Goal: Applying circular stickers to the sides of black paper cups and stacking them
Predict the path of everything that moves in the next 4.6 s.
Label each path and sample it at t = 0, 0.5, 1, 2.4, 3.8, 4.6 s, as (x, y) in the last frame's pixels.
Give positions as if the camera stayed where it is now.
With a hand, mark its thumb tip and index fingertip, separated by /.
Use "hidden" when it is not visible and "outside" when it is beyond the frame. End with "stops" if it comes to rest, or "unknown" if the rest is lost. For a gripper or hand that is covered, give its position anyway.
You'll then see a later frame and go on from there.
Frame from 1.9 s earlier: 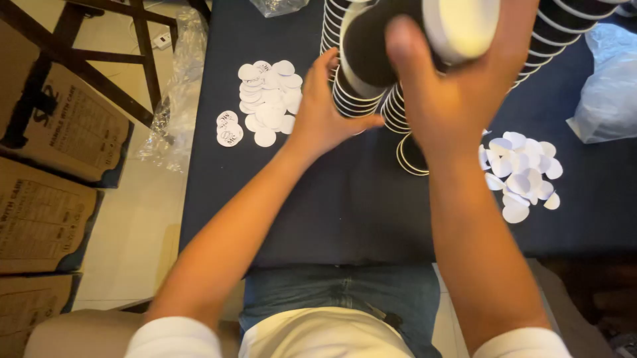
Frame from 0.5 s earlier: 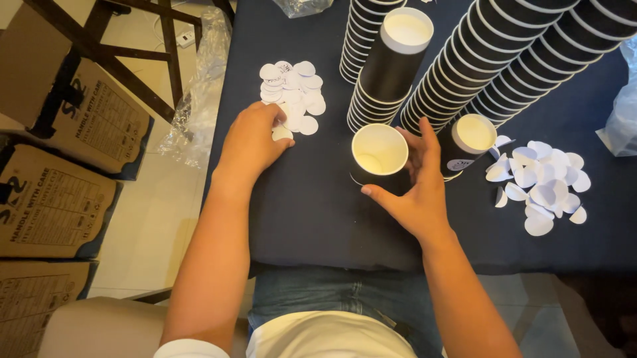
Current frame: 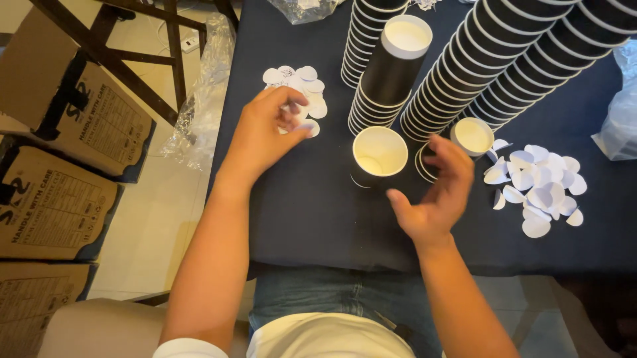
round white logo sticker: (290, 113) (364, 158) (350, 127) (361, 137) (365, 155) (367, 160)
left hand: (306, 134)/(304, 102) (358, 167)/(352, 165) (342, 122)/(342, 114) (358, 148)/(359, 141) (366, 159)/(360, 153) (367, 163)/(361, 157)
right hand: (382, 196)/(442, 147) (368, 159)/(393, 130) (364, 128)/(377, 120) (360, 144)/(363, 147) (367, 165)/(372, 161) (367, 166)/(372, 163)

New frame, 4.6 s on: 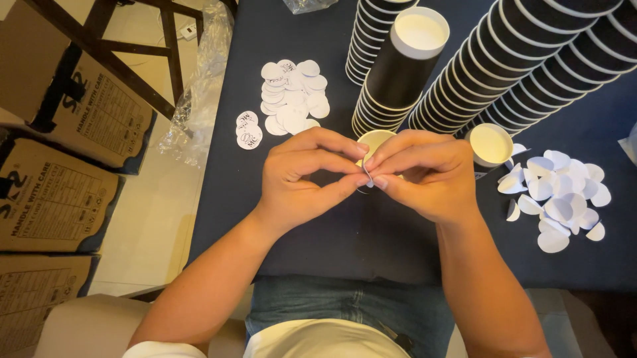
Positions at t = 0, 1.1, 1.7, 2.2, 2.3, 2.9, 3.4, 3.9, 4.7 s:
round white logo sticker: (367, 173) (366, 170) (361, 161) (363, 155) (362, 154) (360, 144) (361, 148) (367, 145) (366, 144)
left hand: (367, 177)/(361, 171) (367, 173)/(361, 168) (365, 168)/(358, 163) (369, 168)/(361, 153) (366, 164)/(362, 152) (355, 156)/(353, 145) (353, 152)/(346, 144) (361, 154)/(359, 141) (363, 160)/(356, 144)
right hand: (368, 179)/(374, 176) (364, 179)/(374, 175) (365, 165)/(371, 166) (365, 156)/(369, 160) (366, 156)/(369, 161) (356, 161)/(369, 148) (378, 149)/(375, 133) (372, 151)/(411, 99) (367, 154)/(400, 109)

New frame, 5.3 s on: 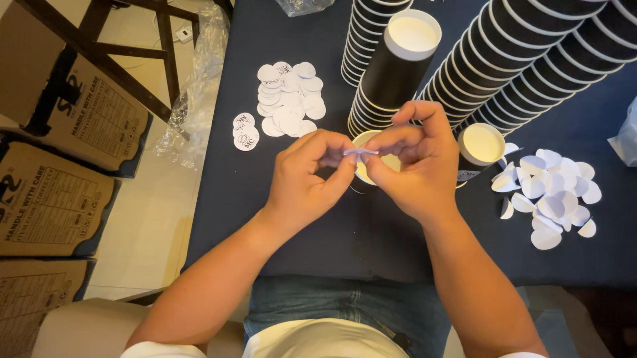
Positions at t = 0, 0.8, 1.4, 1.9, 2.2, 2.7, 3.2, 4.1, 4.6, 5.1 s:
black paper cup: (375, 162) (375, 162) (364, 158) (356, 159) (349, 150) (355, 149) (358, 151) (359, 148) (360, 149) (355, 151)
round white logo sticker: (360, 152) (373, 182) (411, 139) (383, 171) (389, 171) (373, 168) (370, 164) (371, 160) (369, 159) (362, 159)
white sticker backing paper: hidden hidden hidden hidden hidden hidden hidden hidden (407, 162) (544, 210)
left hand: (353, 156)/(351, 155) (361, 163)/(371, 163) (383, 177)/(363, 134) (361, 166)/(373, 143) (360, 153)/(353, 117) (356, 143)/(355, 124) (354, 138)/(355, 122) (367, 154)/(356, 122) (363, 152)/(360, 117) (353, 153)/(361, 116)
right hand: (364, 154)/(397, 126) (374, 170)/(370, 127) (416, 132)/(416, 122) (389, 167)/(390, 165) (395, 168)/(396, 164) (378, 164)/(383, 162) (374, 160)/(385, 156) (382, 156)/(387, 153) (414, 159)/(419, 155) (538, 197)/(537, 186)

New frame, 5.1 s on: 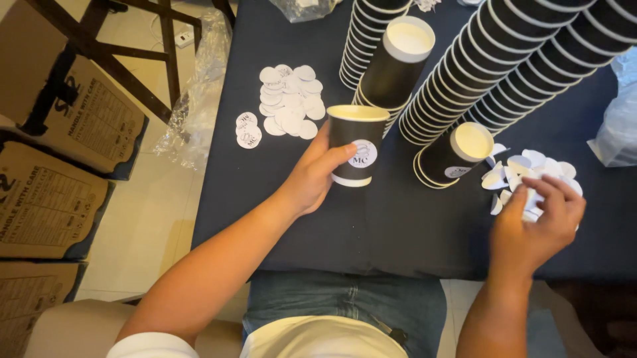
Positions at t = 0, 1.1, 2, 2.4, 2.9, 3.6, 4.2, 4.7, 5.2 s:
black paper cup: (356, 144) (370, 148) (483, 143) (472, 148) stops
round white logo sticker: (362, 153) (374, 165) (463, 161) (457, 168) stops
left hand: (355, 147)/(362, 113) (361, 162)/(366, 120) (314, 137)/(305, 109) (305, 137)/(302, 118) (286, 110)/(293, 104) (350, 136)/(351, 116) (357, 139)/(362, 132) (358, 146)/(361, 141) (358, 147)/(362, 146)
right hand: (525, 190)/(524, 180) (367, 181)/(397, 142) (475, 159)/(543, 110) (465, 163)/(539, 118) (432, 168)/(479, 143) (355, 136)/(366, 122) (359, 140)/(365, 134) (364, 144)/(363, 142) (366, 146)/(363, 145)

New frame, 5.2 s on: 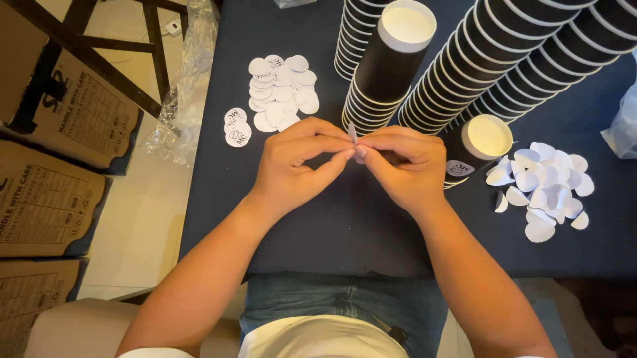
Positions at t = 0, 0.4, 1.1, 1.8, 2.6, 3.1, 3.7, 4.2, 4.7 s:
left hand: (350, 149)/(354, 149) (349, 149)/(355, 150) (348, 149)/(353, 150) (351, 157)/(349, 159) stops
right hand: (360, 147)/(356, 146) (360, 148)/(358, 148) (359, 147)/(356, 149) (356, 155)/(353, 160) stops

